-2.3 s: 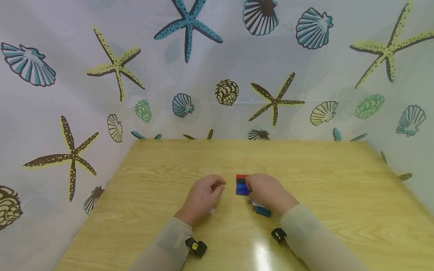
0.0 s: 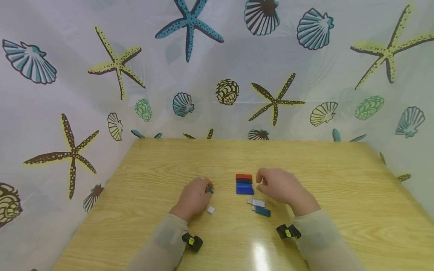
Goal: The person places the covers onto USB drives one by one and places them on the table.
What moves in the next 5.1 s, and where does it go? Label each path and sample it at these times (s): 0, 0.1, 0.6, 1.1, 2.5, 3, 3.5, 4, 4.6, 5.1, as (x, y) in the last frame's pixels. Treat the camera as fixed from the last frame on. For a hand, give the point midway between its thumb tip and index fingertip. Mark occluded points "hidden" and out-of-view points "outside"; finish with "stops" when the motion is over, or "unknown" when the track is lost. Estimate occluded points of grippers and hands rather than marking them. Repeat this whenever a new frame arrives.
teal USB drive: (262, 211) (262, 211) (262, 211) (262, 211) (253, 211) (241, 190) (239, 186) (237, 189) stops
teal USB cap: (210, 190) (210, 190) (211, 187) (215, 182) (218, 182) (220, 183) (226, 186) (229, 188) (231, 191) (227, 188)
left hand: (213, 188) (214, 188) (216, 186) (220, 180) (223, 180) (224, 180) (229, 184) (232, 186) (235, 189) (230, 186)
right hand: (257, 183) (257, 184) (257, 188) (261, 200) (258, 205) (243, 190) (239, 183) (238, 187) (236, 190) (240, 189)

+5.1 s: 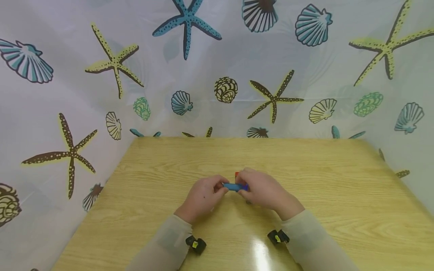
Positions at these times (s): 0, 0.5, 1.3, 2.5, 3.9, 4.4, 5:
teal USB drive: (236, 187) (242, 189) (246, 198) stops
teal USB cap: (226, 186) (234, 188) (238, 198) stops
white USB cap: (211, 208) (211, 208) (211, 208) (211, 208) (211, 205) (214, 200) (218, 191)
left hand: (229, 184) (229, 183) (228, 184) (227, 184) (214, 204) (217, 198) (222, 188)
right hand: (239, 187) (246, 187) (251, 194) (250, 192) (255, 185) (255, 185) (254, 191)

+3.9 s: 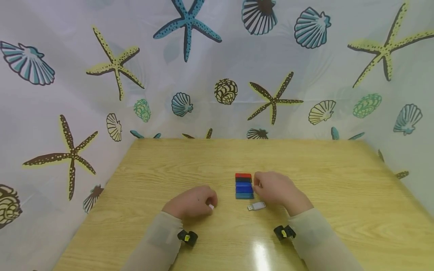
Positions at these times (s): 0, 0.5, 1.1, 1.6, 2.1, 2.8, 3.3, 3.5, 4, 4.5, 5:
white USB drive: (258, 205) (258, 205) (258, 205) (258, 205) (257, 207) (244, 197) (240, 190) (240, 191) (237, 193) stops
white USB cap: (211, 206) (214, 201) (218, 192) (219, 188) (219, 186) (221, 188) (224, 190) (225, 191) stops
left hand: (214, 205) (217, 199) (222, 189) (224, 186) (223, 184) (224, 187) (227, 189) (228, 190) stops
right hand: (255, 186) (255, 186) (255, 192) (259, 200) (256, 202) (245, 194) (240, 188) (239, 188) stops

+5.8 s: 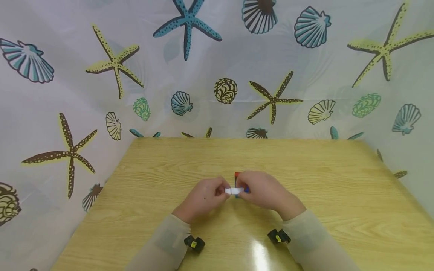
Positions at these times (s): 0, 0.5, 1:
white USB drive: (237, 191) (244, 198) (245, 202)
white USB cap: (228, 191) (235, 196) (238, 202)
right hand: (240, 189) (249, 195) (249, 196)

